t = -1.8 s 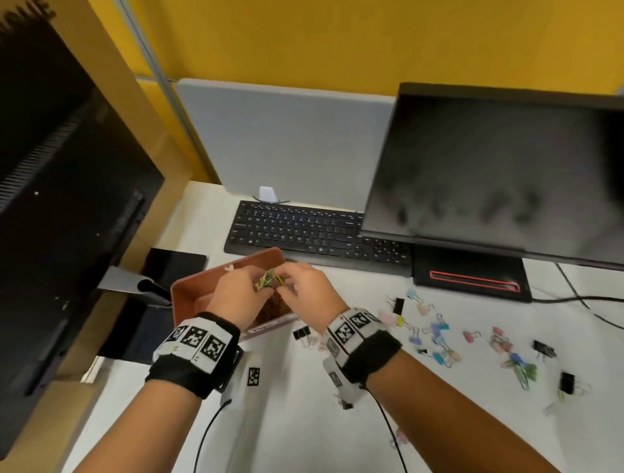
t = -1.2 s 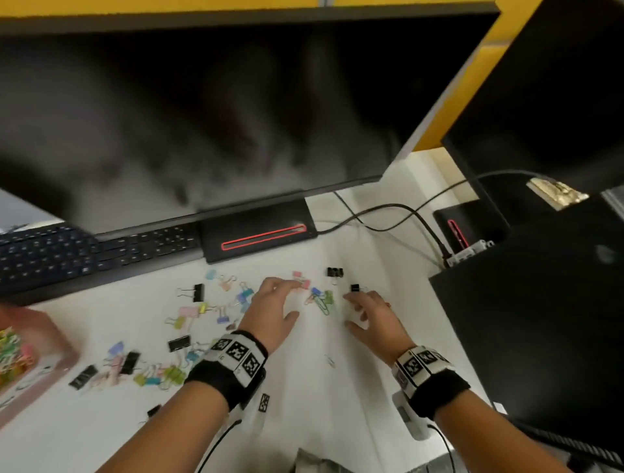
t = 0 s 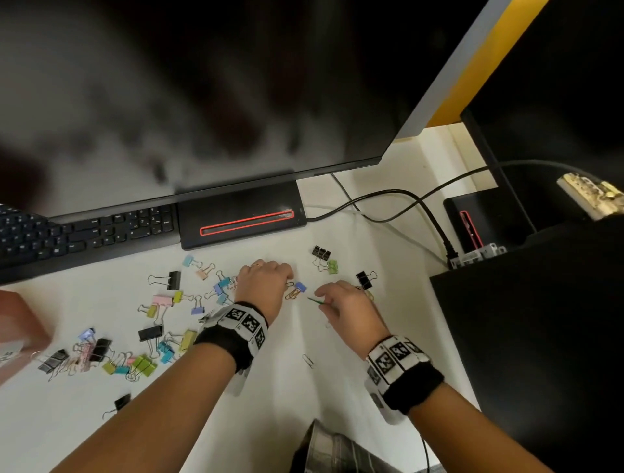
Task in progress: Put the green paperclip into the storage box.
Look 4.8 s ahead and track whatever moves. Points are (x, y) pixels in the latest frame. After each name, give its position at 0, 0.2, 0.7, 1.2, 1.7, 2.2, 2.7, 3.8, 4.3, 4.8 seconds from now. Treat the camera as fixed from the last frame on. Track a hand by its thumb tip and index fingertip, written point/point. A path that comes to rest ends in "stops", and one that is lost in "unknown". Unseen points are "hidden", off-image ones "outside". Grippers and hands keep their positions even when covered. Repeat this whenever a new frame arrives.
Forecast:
dark green paperclip: (316, 301) (333, 328) (327, 322) (334, 331) (332, 321) (330, 312) (328, 303) (141, 332) (132, 367) hidden
left hand: (280, 278)/(290, 272) (280, 279)/(290, 275) (282, 279)/(290, 279) (295, 291)/(295, 286) (289, 293)/(290, 290) (306, 358)/(312, 345) (291, 359)/(293, 355) (89, 396)/(90, 354) (62, 410)/(64, 360) outside
right hand: (326, 308)/(317, 295) (342, 331)/(330, 317) (334, 323)/(329, 319) (341, 330)/(341, 327) (354, 299)/(354, 298) (339, 304)/(341, 290) (334, 308)/(325, 301) (140, 339)/(134, 334) (124, 371)/(121, 372) (35, 347)/(33, 349)

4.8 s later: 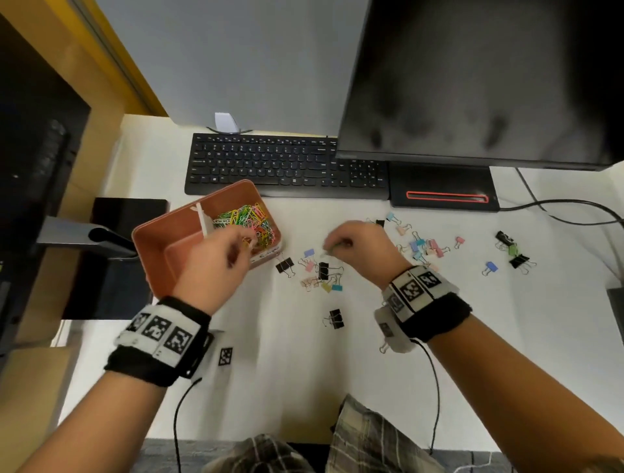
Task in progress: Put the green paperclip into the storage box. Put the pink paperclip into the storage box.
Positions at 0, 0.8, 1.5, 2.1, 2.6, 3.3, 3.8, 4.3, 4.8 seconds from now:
black binder clip: (285, 265) (285, 265) (285, 265) (285, 265) (285, 265) (285, 265) (285, 265) (272, 276) (258, 288)
black binder clip: (323, 271) (323, 271) (323, 271) (323, 271) (323, 271) (323, 271) (323, 271) (317, 267) (312, 263)
left hand: (247, 246)/(257, 232) (305, 300)/(308, 278) (312, 270)/(314, 261) (312, 262)/(320, 261) (313, 259)/(319, 261) (315, 245)/(320, 240) (290, 263)/(290, 248) (297, 297)/(300, 290) (273, 284)/(275, 275)
right hand: (326, 245)/(320, 246) (337, 284)/(334, 280) (363, 261)/(349, 243) (430, 266)/(426, 251) (381, 299)/(378, 265) (405, 278)/(414, 251) (360, 294)/(360, 254) (328, 284)/(317, 276) (302, 267)/(291, 265)

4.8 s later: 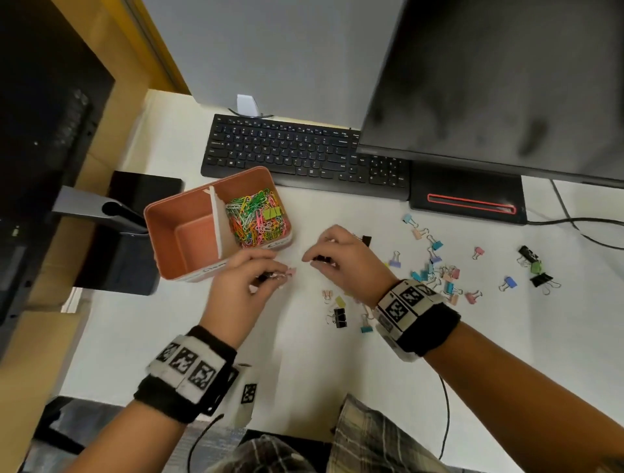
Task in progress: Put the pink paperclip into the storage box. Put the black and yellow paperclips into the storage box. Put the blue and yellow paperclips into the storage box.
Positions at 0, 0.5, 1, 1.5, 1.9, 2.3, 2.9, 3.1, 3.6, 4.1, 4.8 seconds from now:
black binder clip: (263, 278) (218, 253) (179, 232) stops
black binder clip: (321, 258) (198, 222) (198, 222) (198, 222) (198, 222) (198, 222) (198, 222) (198, 222) (198, 222) hidden hidden
black binder clip: (339, 318) (339, 318) (339, 318) (339, 318) (339, 318) (339, 318) (339, 318) (339, 318) (325, 302) (211, 246) (194, 253)
lime green binder clip: (271, 213) (270, 213) (269, 214) (268, 215) (246, 211) (222, 207) (201, 258) stops
large pale pink binder clip: (384, 253) (384, 253) (384, 253) (384, 253) (384, 253) hidden hidden hidden hidden (270, 237) (190, 223)
left hand: (278, 277)/(281, 268) (173, 249)/(177, 226) (212, 266)/(208, 267) (214, 264)/(211, 267) (213, 263)/(210, 266) (210, 268)/(205, 264) (333, 332)/(332, 283) (344, 336)/(348, 303) (331, 313)/(334, 294) (215, 261)/(206, 233) (324, 313)/(328, 291)
right hand: (310, 263)/(299, 259) (216, 248)/(204, 212) (265, 216)/(264, 214) (269, 212)/(265, 213) (268, 216)/(264, 214) (191, 215)/(193, 207) (374, 318)/(377, 262) (366, 341)/(364, 280) (355, 298)/(352, 287) (253, 248)/(245, 236) (384, 317)/(390, 280)

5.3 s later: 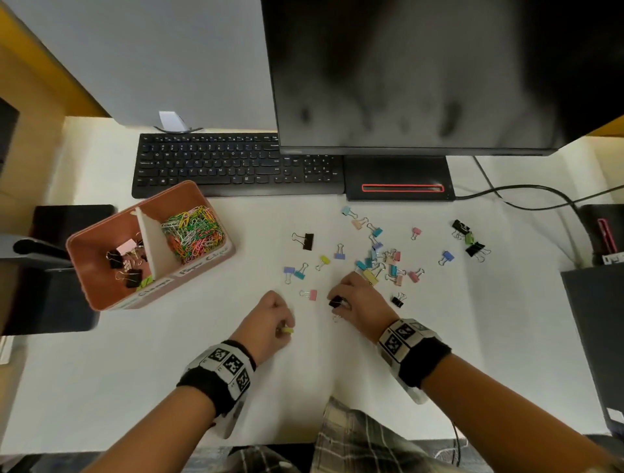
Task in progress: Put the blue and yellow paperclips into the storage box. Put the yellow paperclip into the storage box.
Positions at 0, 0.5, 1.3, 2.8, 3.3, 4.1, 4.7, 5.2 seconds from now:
yellow binder clip: (287, 330) (292, 269) (296, 256) hidden hidden hidden hidden hidden
small yellow binder clip: (325, 259) (325, 259) (325, 259) (325, 259) (325, 259) (331, 271) (320, 285) (312, 296)
large yellow binder clip: (370, 276) (370, 276) (370, 276) (370, 276) (370, 276) (360, 269) (356, 267) (345, 269)
left hand: (286, 334)/(292, 330) (287, 280)/(297, 262) (302, 273)/(298, 265) (284, 295)/(292, 271) (309, 299)/(313, 296) (331, 284)/(330, 273) (337, 306)/(339, 298) (314, 305)/(313, 300)
right hand: (334, 309)/(329, 298) (321, 268)/(311, 259) (303, 251)/(300, 240) (368, 310)/(376, 281) (390, 303)/(387, 303) (370, 274)/(354, 257) (367, 274)/(355, 253) (353, 276)/(345, 262)

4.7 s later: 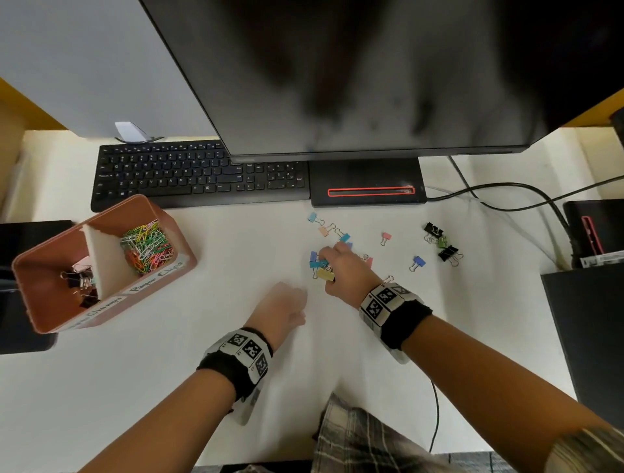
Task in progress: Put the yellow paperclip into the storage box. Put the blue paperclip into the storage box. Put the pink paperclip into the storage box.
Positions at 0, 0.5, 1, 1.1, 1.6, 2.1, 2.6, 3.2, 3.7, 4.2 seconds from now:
small yellow binder clip: (280, 297) (273, 308) (30, 283) hidden hidden hidden hidden hidden hidden hidden
large yellow binder clip: (325, 275) (312, 278) (97, 280) (76, 276) (84, 280) stops
periwinkle blue binder clip: (314, 257) (314, 257) (314, 257) (314, 257) (314, 257) (315, 267) (299, 266) (124, 275) hidden hidden
bunch of blue binder clips: hidden hidden (308, 258) (308, 258) (319, 255) (328, 252) (336, 250) (171, 262) hidden hidden
left hand: (301, 318)/(301, 310) (277, 317)/(275, 313) (54, 284)/(39, 273) (34, 284)/(34, 265) (212, 267)/(209, 234) (317, 279)/(327, 259) (300, 270)/(304, 260) (123, 283)/(119, 267) (53, 257)/(64, 248) (314, 251)/(318, 223)
right hand: (331, 284)/(320, 262) (314, 287)/(305, 272) (75, 293)/(53, 274) (51, 295)/(30, 267) (282, 267)/(282, 236) (345, 262)/(332, 242) (329, 265)/(331, 255) (178, 279)/(180, 264) (119, 279)/(118, 254) (365, 286)/(380, 232)

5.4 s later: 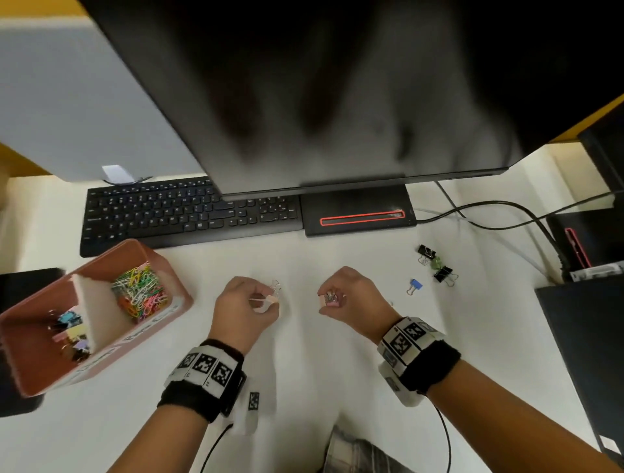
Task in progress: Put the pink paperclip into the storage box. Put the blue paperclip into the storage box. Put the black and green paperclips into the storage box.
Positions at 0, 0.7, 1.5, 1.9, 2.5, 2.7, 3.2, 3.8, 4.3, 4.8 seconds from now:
teal binder clip: (354, 301) (354, 301) (340, 302) (332, 302) hidden hidden hidden hidden hidden hidden
blue binder clip: (415, 285) (415, 285) (415, 285) (392, 301) (355, 326) (269, 330) hidden hidden hidden hidden
black binder clip: (426, 252) (426, 252) (426, 252) (426, 252) (426, 252) (426, 252) (426, 252) (426, 252) (408, 259) (276, 301)
black and green binder clips: (441, 270) (441, 270) (441, 270) (441, 270) (441, 270) (441, 270) (441, 270) (441, 270) (435, 273) (327, 306)
left hand: (270, 306)/(269, 297) (19, 336)/(24, 311) (346, 320)/(357, 304) (337, 315)/(348, 302) (278, 325)/(287, 321) (160, 334)/(160, 325) (24, 316)/(33, 302) (403, 273)/(417, 240) (408, 265)/(413, 260) (280, 309)/(282, 300)
right hand: (318, 313)/(315, 297) (62, 350)/(56, 321) (392, 318)/(389, 312) (417, 302)/(414, 295) (348, 334)/(349, 326) (247, 343)/(251, 334) (57, 341)/(65, 324) (438, 282)/(466, 243) (431, 277)/(426, 264) (314, 312)/(302, 299)

